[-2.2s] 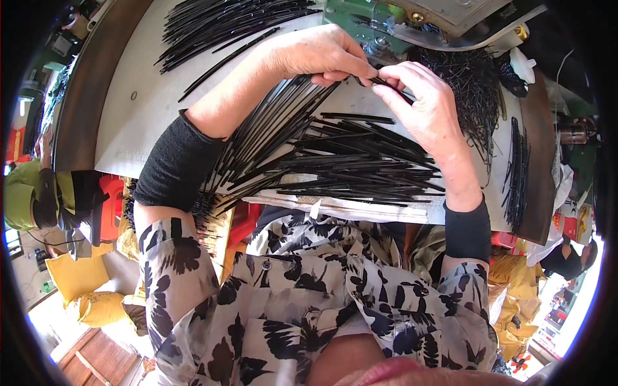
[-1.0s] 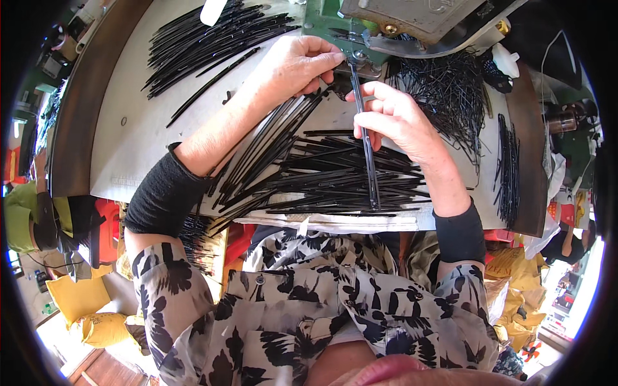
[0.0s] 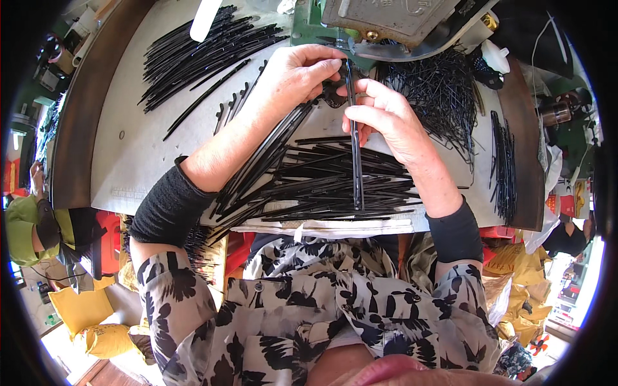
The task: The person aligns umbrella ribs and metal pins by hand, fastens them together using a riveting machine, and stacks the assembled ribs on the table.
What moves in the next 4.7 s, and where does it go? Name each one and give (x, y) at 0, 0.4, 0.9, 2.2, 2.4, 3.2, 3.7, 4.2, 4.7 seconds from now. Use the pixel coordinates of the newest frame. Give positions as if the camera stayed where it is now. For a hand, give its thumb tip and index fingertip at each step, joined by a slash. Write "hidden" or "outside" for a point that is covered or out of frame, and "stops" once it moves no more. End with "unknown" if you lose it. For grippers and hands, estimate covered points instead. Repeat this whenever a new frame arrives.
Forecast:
short black umbrella rib: hidden hidden hidden hidden hidden hidden (345, 141) (342, 123) (339, 120)
thin hooked metal wire: hidden hidden hidden hidden hidden hidden hidden (429, 120) (444, 162)
left hand: (337, 64)/(342, 57) (342, 60)/(343, 54) (344, 59)/(338, 74) (349, 64)/(344, 85) (358, 70)/(349, 79) (338, 136)/(333, 129) (337, 139)/(332, 130) (338, 125)/(338, 113) (337, 123)/(337, 113)
right hand: (352, 110)/(340, 97) (354, 102)/(341, 94) (361, 91)/(352, 97) (357, 82)/(345, 90) (356, 85)/(344, 95) (468, 127)/(470, 117) (426, 121)/(431, 120) (433, 119)/(435, 118) (442, 135)/(436, 115)

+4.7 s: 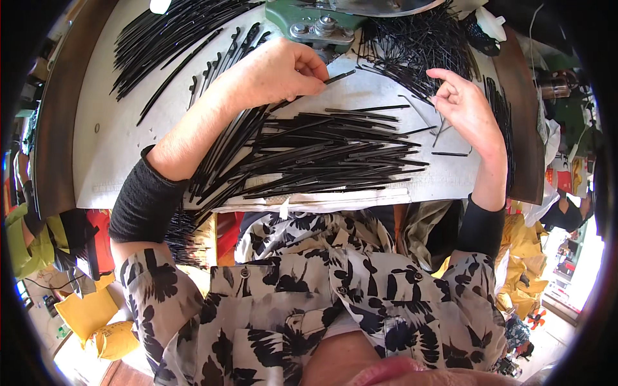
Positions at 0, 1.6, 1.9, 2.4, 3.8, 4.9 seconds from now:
long black umbrella rib: (175, 72) (175, 72) (175, 72) (175, 72) (175, 72) (256, 62)
short black umbrella rib: (323, 84) (302, 73) (296, 61) (296, 62) (348, 49) (366, 108)
thin hooked metal wire: (440, 127) (348, 60) (348, 52) (349, 52) (363, 41) (334, 50)
left hand: (321, 86)/(321, 77) (323, 54)/(321, 57) (317, 42)/(314, 46) (319, 44)/(316, 44) (326, 61)/(315, 59) (295, 38)/(290, 31)
right hand: (438, 99)/(430, 78) (349, 58)/(343, 53) (357, 63)/(341, 51) (358, 61)/(342, 50) (385, 30)/(368, 29) (337, 61)/(318, 54)

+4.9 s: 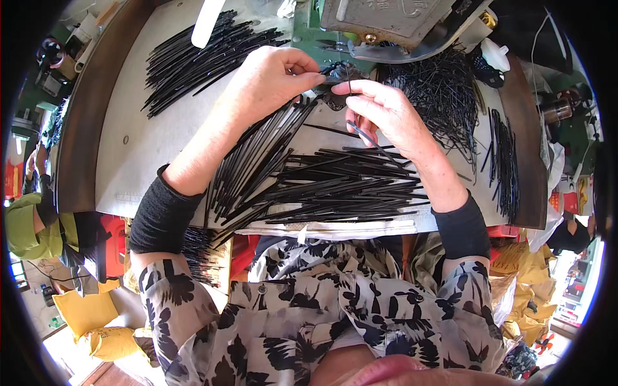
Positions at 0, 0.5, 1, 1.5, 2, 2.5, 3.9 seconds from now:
long black umbrella rib: (282, 100) (289, 98) (296, 100) (306, 113) (311, 109) (323, 103) (339, 92)
short black umbrella rib: (378, 147) (383, 142) (383, 139) (341, 107) (349, 90) hidden hidden
left hand: (316, 79)/(312, 71) (327, 74)/(320, 66) (332, 74)/(326, 72) (343, 89)/(337, 94) (342, 107)/(326, 116) (348, 101)/(334, 113) (326, 81)/(318, 91)
right hand: (353, 103)/(336, 95) (362, 97)/(344, 90) (360, 98)/(344, 91) (341, 126)/(330, 127) (367, 93)/(350, 90) (375, 87)/(354, 80) (372, 90)/(367, 78)

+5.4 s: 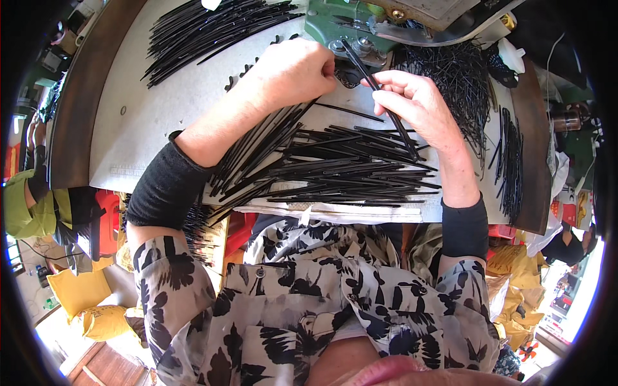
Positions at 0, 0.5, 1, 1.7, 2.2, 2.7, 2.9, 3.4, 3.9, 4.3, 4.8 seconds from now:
long black umbrella rib: (383, 99) (370, 122) (372, 119) (373, 113) (375, 113) (372, 115) (370, 115) (379, 116) (376, 118) (369, 112) (363, 116)
left hand: (326, 79)/(322, 70) (340, 45)/(342, 47) (345, 45)/(352, 39) (356, 42)/(360, 35) (359, 40)/(361, 32) (360, 39)/(362, 33) (361, 39)/(361, 33) (363, 38)/(354, 55) (367, 48)/(364, 65) (366, 42)/(362, 63) (363, 46)/(359, 65)
right hand: (379, 94)/(368, 84) (367, 114)/(358, 97) (369, 105)/(359, 91) (372, 93)/(360, 78) (374, 90)/(362, 78) (371, 89)/(359, 78) (370, 90)/(357, 79) (377, 79)/(364, 77) (376, 75)/(366, 71) (371, 68)/(361, 68) (370, 65)/(356, 74)

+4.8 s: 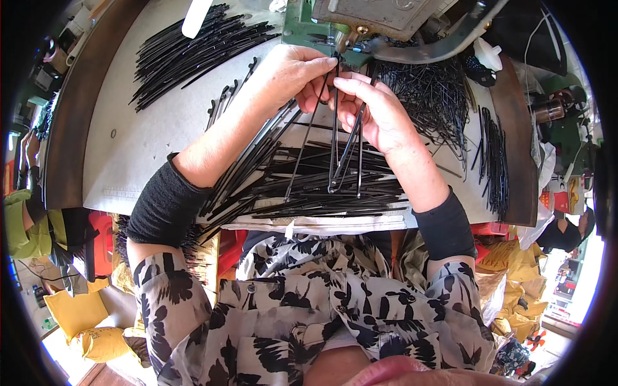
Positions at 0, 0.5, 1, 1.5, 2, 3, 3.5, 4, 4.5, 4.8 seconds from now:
long black umbrella rib: (341, 128) (416, 132) (491, 161) hidden hidden hidden hidden hidden hidden hidden
short black umbrella rib: (323, 127) (323, 127) (347, 124) (330, 107) (310, 106) (312, 92) (311, 72) stops
thin hooked metal wire: hidden hidden (415, 135) (413, 131) (377, 105) (359, 85) (359, 71) stops
left hand: (337, 61)/(335, 80) (343, 100)/(335, 97) (333, 120)/(328, 114) (327, 108)/(321, 102) (327, 93)/(337, 93) (329, 79)/(325, 97) (330, 60)/(329, 78) stops
right hand: (344, 79)/(332, 88) (409, 91)/(383, 100) (488, 132)/(493, 122) (419, 136)/(421, 131) (379, 106)/(381, 102) (360, 91)/(350, 86) (362, 76)/(350, 70) unknown

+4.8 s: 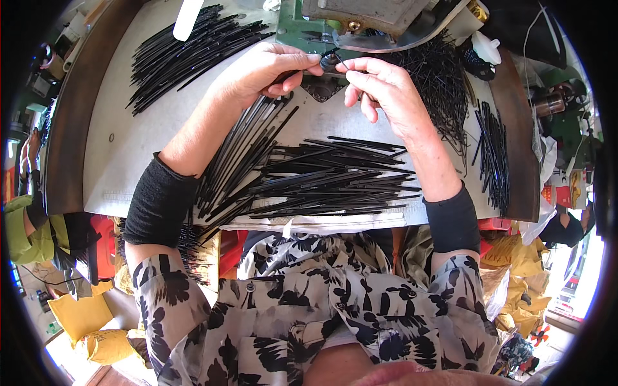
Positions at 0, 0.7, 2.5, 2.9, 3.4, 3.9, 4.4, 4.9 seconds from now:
short black umbrella rib: (302, 68) (350, 98) (367, 128) (368, 129) (327, 82) (346, 76) hidden hidden
thin hooked metal wire: (349, 69) (363, 76) (339, 76) (338, 76) (332, 86) hidden hidden hidden
long black umbrella rib: hidden hidden (274, 97) (269, 97) (289, 105) (308, 90) (324, 48) (327, 47)
left hand: (320, 57)/(319, 75) (299, 64)/(293, 64) (314, 63)/(311, 69) (317, 61)/(314, 77) (325, 86)/(317, 94) (324, 89)/(313, 102) (310, 47)/(307, 62) (312, 46)/(311, 59)
right hand: (355, 74)/(341, 70) (381, 59)/(364, 58) (339, 85)/(327, 81) (341, 85)/(325, 84) (339, 95)/(329, 96) (365, 72)/(345, 71) (385, 55)/(369, 52) (385, 55)/(369, 53)

